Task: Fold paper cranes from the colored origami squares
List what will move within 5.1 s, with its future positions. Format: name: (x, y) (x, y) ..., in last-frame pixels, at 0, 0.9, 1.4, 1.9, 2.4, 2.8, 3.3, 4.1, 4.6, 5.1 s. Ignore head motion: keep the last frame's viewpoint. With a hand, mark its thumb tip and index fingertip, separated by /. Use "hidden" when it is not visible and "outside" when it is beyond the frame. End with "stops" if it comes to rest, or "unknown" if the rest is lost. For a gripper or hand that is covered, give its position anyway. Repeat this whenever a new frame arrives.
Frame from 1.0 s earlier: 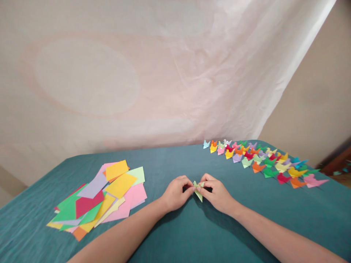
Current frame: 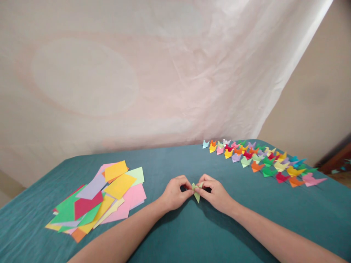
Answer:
left hand: (193, 191)/(191, 194) (193, 184)/(195, 186) (191, 185)/(193, 187) (191, 184)/(192, 187) (191, 185)/(192, 185) (191, 185)/(195, 183) (192, 185)/(195, 184) (192, 185)/(194, 183) (193, 188)/(195, 184) (192, 189)/(192, 191)

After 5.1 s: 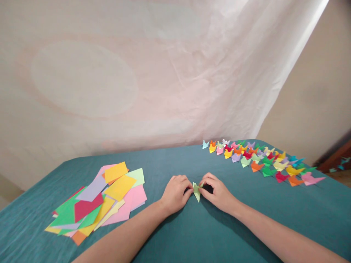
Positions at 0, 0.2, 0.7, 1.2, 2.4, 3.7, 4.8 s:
light green paper crane: (197, 191) (196, 192) (196, 192) (196, 191) (196, 192) (199, 187) (316, 186)
left hand: (193, 190)/(193, 191) (192, 190)/(192, 191) (193, 191)/(194, 191) (192, 191)/(193, 192) (192, 193)/(193, 190) (185, 186)/(191, 186) (187, 184)/(192, 185)
right hand: (200, 189)/(199, 191) (201, 188)/(200, 191) (200, 190)/(199, 192) (200, 190)/(199, 192) (199, 191)/(197, 189) (204, 187)/(204, 188) (332, 191)/(329, 193)

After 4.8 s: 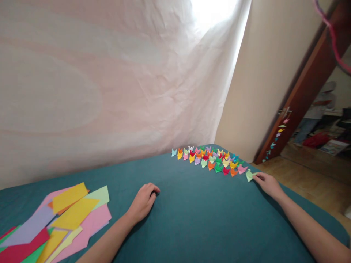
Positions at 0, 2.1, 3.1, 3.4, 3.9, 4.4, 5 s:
pink paper square: (95, 221) (95, 221) (105, 212) (109, 204) (118, 209) (127, 204) (106, 202)
lavender paper square: hidden hidden hidden hidden (116, 216) (126, 210) (140, 192)
lavender paper square: hidden hidden hidden hidden (107, 217) (120, 209) (136, 191)
left hand: (155, 194)/(160, 194) (138, 199)/(142, 188) (101, 219)/(104, 222) (108, 207)/(111, 210) (121, 207)/(130, 205) (124, 215)/(133, 205) (102, 203)/(107, 190)

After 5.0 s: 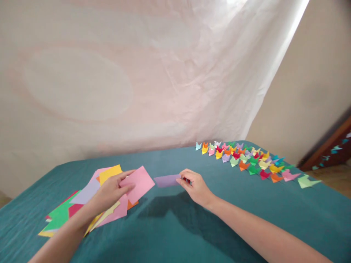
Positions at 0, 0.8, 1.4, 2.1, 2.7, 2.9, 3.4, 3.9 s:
pink paper square: (137, 183) (104, 194) stops
lavender paper square: (167, 180) (181, 191) (186, 188) (186, 191) (190, 193) (190, 193) (191, 195) (192, 200)
lavender paper square: (166, 180) (177, 189) (135, 189) (119, 194) stops
left hand: (134, 185)/(137, 173) (172, 202)/(174, 196) (133, 193)/(131, 201) (134, 194)/(131, 184) (185, 189)/(184, 181) (184, 189)/(184, 183) (182, 193)/(186, 194) (184, 197)/(185, 200)
right hand: (178, 180)/(179, 185) (191, 189)/(196, 202) (192, 186)/(196, 196) (191, 188)/(191, 194) (194, 189)/(195, 196) (195, 188)/(197, 196) (206, 201)/(195, 196) (206, 204)/(200, 204)

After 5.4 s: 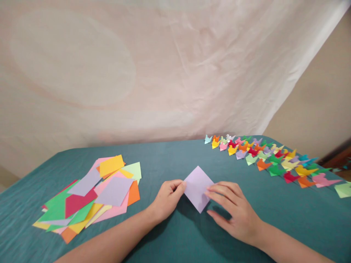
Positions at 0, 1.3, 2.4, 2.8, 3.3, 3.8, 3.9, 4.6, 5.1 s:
lavender paper square: (199, 188) (202, 200) (202, 195) (202, 195) (201, 194) stops
left hand: (187, 183)/(185, 198) (196, 208)/(197, 210) (213, 245)/(209, 201) unknown
right hand: (214, 206)/(208, 194) (214, 207)/(208, 209) (211, 196)/(213, 199) (211, 195)/(210, 195) (216, 207)/(205, 202) (225, 205)/(210, 198) (224, 205)/(210, 198) (217, 211)/(206, 201) (217, 211)/(206, 201)

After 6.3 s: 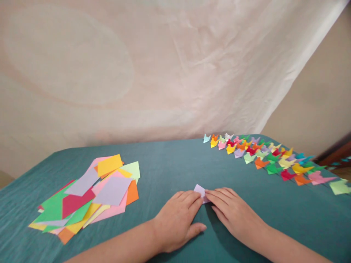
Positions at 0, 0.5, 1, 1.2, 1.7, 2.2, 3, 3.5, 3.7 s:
left hand: (207, 230)/(206, 202) (207, 230)/(206, 202) (208, 230)/(207, 202) (208, 231)/(207, 203) (208, 232)/(206, 204) (208, 232)/(206, 206) (211, 234)/(209, 205) (204, 224)/(201, 208) (199, 225)/(195, 209)
right hand: (217, 205)/(205, 197) (224, 209)/(208, 201) (220, 210)/(206, 200) (219, 212)/(205, 200) (216, 211)/(205, 201) (227, 206)/(220, 202) (217, 210)/(207, 200) stops

